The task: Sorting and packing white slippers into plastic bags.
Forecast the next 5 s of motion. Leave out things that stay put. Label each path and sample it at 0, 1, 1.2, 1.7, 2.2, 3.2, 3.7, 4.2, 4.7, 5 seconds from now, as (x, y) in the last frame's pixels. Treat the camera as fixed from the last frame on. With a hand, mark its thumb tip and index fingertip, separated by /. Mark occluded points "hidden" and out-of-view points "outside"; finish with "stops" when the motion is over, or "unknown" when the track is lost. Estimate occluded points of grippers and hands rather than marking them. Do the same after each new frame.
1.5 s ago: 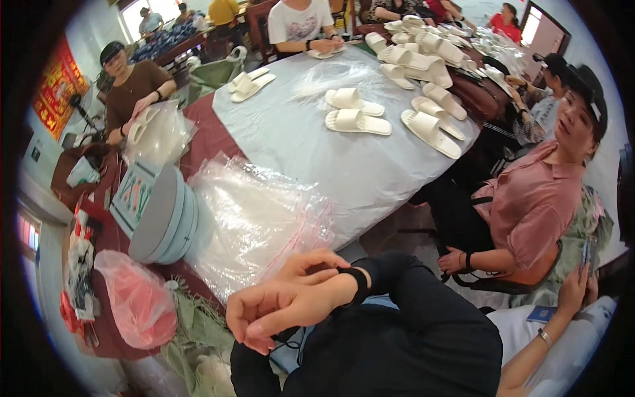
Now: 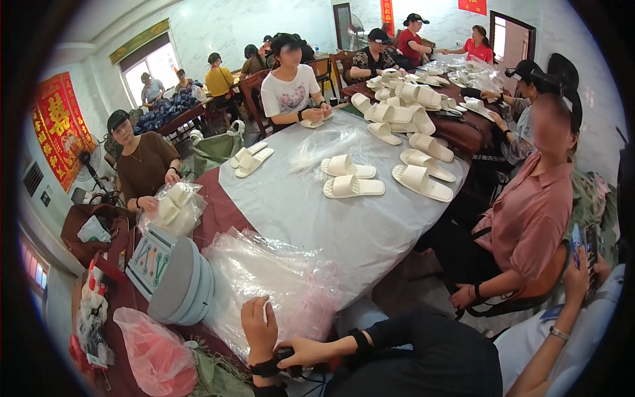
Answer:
white slipper: (353, 187) (353, 187) (353, 187) (354, 187) (340, 172) (316, 271) (319, 228) (301, 221) (311, 213) (309, 216)
white slipper: (348, 167) (348, 167) (348, 167) (348, 167) (344, 163) (302, 239) stops
left hand: (266, 306)/(266, 300) (263, 311)/(262, 310) (275, 320)/(264, 313) (281, 325)/(270, 316) stops
right hand: (279, 366)/(273, 357) (291, 352)/(281, 348) (310, 280)/(304, 279) (338, 187)/(341, 184) (341, 172)/(338, 166) (326, 280)/(316, 255) (330, 225)/(332, 236) (315, 210)/(303, 218) (322, 211)/(317, 215) (312, 223)/(318, 211)

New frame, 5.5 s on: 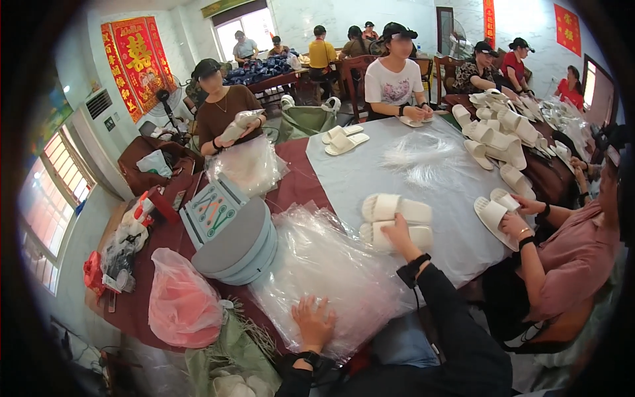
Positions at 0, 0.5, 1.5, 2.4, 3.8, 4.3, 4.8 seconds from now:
white slipper: (396, 208) (367, 278) (358, 314) (363, 298) (353, 278) (351, 282) (375, 283)
white slipper: (395, 236) (371, 318) (382, 349) (356, 333) (319, 298) (318, 310) (345, 317)
clear plastic bag: (325, 278) (325, 278) (326, 270) (327, 269) (324, 276) (313, 282) (317, 281)
left hand: (331, 313)/(325, 301) (332, 314)/(324, 299) (313, 312)/(305, 295) (304, 310)/(294, 295) (327, 320)/(298, 307) (310, 323)/(288, 310) (318, 313)/(293, 304)
right hand: (379, 228)/(388, 215) (372, 294)/(372, 287) (366, 318)/(359, 321) (353, 308)/(346, 306) (326, 282)/(324, 279) (326, 284)/(327, 279) (361, 291)/(358, 283)

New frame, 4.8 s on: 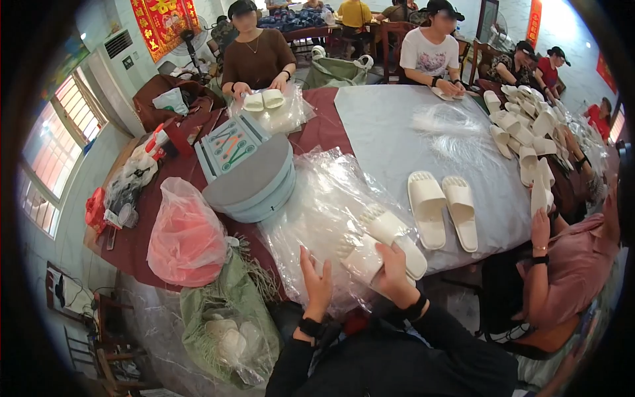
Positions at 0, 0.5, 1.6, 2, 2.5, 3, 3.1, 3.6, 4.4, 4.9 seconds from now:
white slipper: (394, 238) (386, 240) (364, 235) (368, 230) (368, 230) (363, 235) (367, 238) (360, 236) (311, 227) (224, 303)
white slipper: (369, 264) (351, 254) (326, 244) (329, 237) (329, 237) (334, 237) (341, 244) (340, 243) (265, 268) (213, 345)
clear plastic bag: (332, 228) (334, 226) (333, 232) (337, 234) (340, 236) (344, 237) (345, 239) (342, 237) (302, 243) (241, 321)
left hand: (327, 262)/(302, 249) (334, 264)/(359, 259) (328, 266)/(343, 264) (335, 266)/(349, 261) (325, 264)/(330, 248) (326, 266)/(334, 256) (336, 266)/(352, 264) (346, 287)/(360, 277) (347, 300)/(323, 297) (206, 342)/(197, 338)
right hand: (376, 245)/(373, 237) (348, 250)/(351, 231) (339, 262)/(339, 240) (339, 277)/(343, 242) (378, 282)/(377, 260) (372, 263)/(372, 250) (371, 263)/(369, 251) (355, 307)/(350, 292) (336, 277)/(331, 260) (283, 318)/(272, 306)

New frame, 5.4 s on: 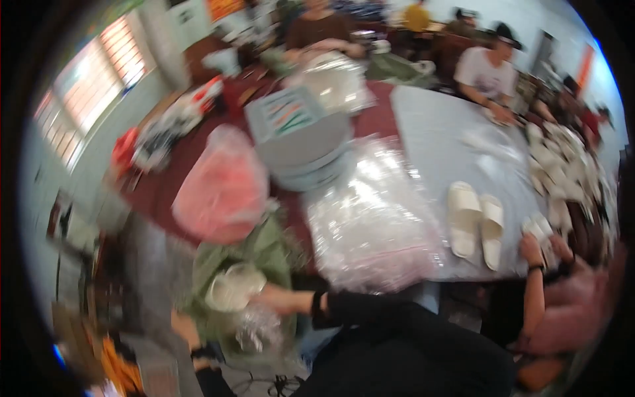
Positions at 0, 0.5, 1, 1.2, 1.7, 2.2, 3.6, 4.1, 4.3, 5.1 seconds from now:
white slipper: (463, 218) (463, 218) (463, 218) (463, 218) (463, 218) (463, 218) (463, 218) (452, 216) (457, 224) (380, 288)
white slipper: (490, 229) (490, 229) (490, 229) (490, 229) (490, 229) (490, 229) (490, 229) (480, 218) (477, 207) (401, 258)
left hand: (178, 319)/(175, 312) (191, 324)/(184, 319) (254, 318)/(235, 295) (251, 314)/(237, 292) (244, 309)/(237, 294) (243, 294)/(231, 287) (346, 268)/(350, 252) (342, 264)/(343, 245) (340, 263)/(340, 242) (324, 238)/(318, 222)
right hand: (244, 306)/(238, 300) (241, 295)/(246, 288) (247, 314)/(239, 300) (262, 321)/(258, 308) (271, 328)/(263, 316) (271, 326)/(264, 317) (450, 232)/(454, 222) (457, 215)/(463, 208) (465, 226)/(466, 215) (378, 296)/(370, 276)

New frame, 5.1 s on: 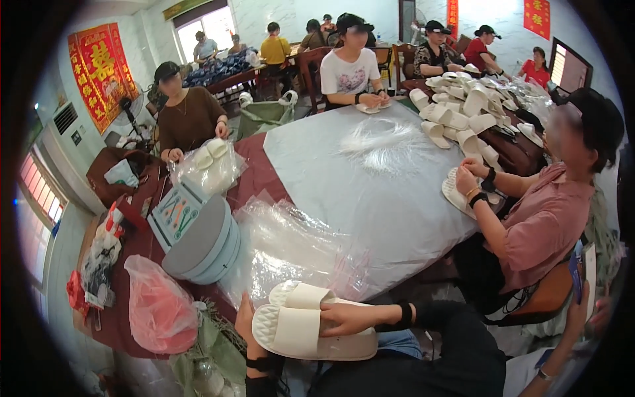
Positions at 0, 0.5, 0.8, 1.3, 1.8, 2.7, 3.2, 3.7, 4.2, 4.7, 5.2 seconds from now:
white slipper: (313, 333) (304, 328) (307, 314) (297, 319) (305, 316) (282, 287) (304, 296) (301, 286) (294, 278) (288, 282) (278, 282)
white slipper: (316, 301) (322, 297) (333, 284) (323, 288) (330, 286) (313, 270) (339, 277) (335, 271) (330, 262) (322, 261) (317, 264)
clear plastic bag: (293, 260) (286, 258) (281, 261) (280, 263) (286, 269) (286, 266) (289, 272) (290, 266) (297, 259) (296, 267) (296, 272)
left hand: (256, 306)/(244, 295) (265, 308)/(250, 297) (257, 303)/(248, 294) (251, 303)/(246, 296) (251, 296)/(246, 284) (275, 302)/(266, 287) (299, 311)/(292, 297) (306, 312)/(284, 294) (297, 307)/(291, 296) (308, 321)/(308, 308) (287, 314)/(288, 306)
right hand: (323, 337)/(308, 322) (320, 328)/(313, 318) (320, 314)/(318, 306) (307, 322)/(311, 314) (318, 318)/(319, 311) (289, 299)/(292, 288) (316, 306)/(321, 297) (314, 303)/(317, 292) (307, 296)/(302, 279) (297, 288)/(298, 282) (319, 317)/(314, 289)

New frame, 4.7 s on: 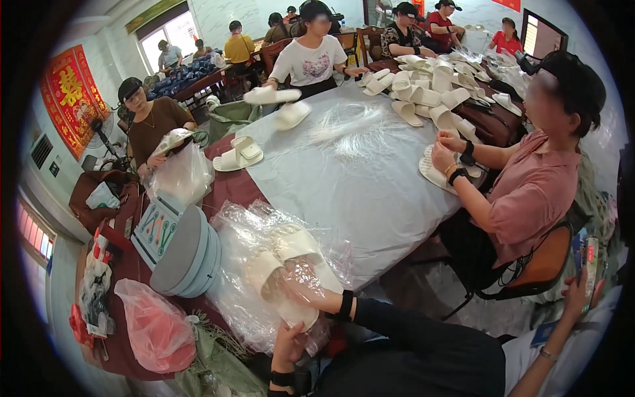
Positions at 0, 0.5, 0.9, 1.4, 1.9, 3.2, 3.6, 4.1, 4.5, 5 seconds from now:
white slipper: (275, 283) (265, 284) (253, 283) (260, 285) (288, 276) (259, 349) (227, 391) outside outside outside
white slipper: (306, 258) (301, 261) (298, 263) (299, 265) (323, 271) (218, 322) (230, 377) (222, 393) (220, 393) (216, 386)
clear plastic bag: (283, 266) (282, 271) (278, 274) (279, 276) (301, 274) (242, 331) (233, 388) (229, 396) outside (230, 391)
left hand: (300, 320)/(299, 307) (278, 316)/(279, 307) (263, 316)/(262, 307) (283, 319)/(282, 312) (305, 317)/(309, 311) outside outside outside outside outside
right hand: (284, 288)/(285, 281) (310, 315)/(302, 287) (329, 307)/(320, 295) (320, 294)/(317, 286) (318, 332)/(305, 324) (289, 296)/(290, 274) (230, 361)/(229, 366) (234, 385)/(236, 388) (256, 389)/(239, 371) outside/(266, 396)

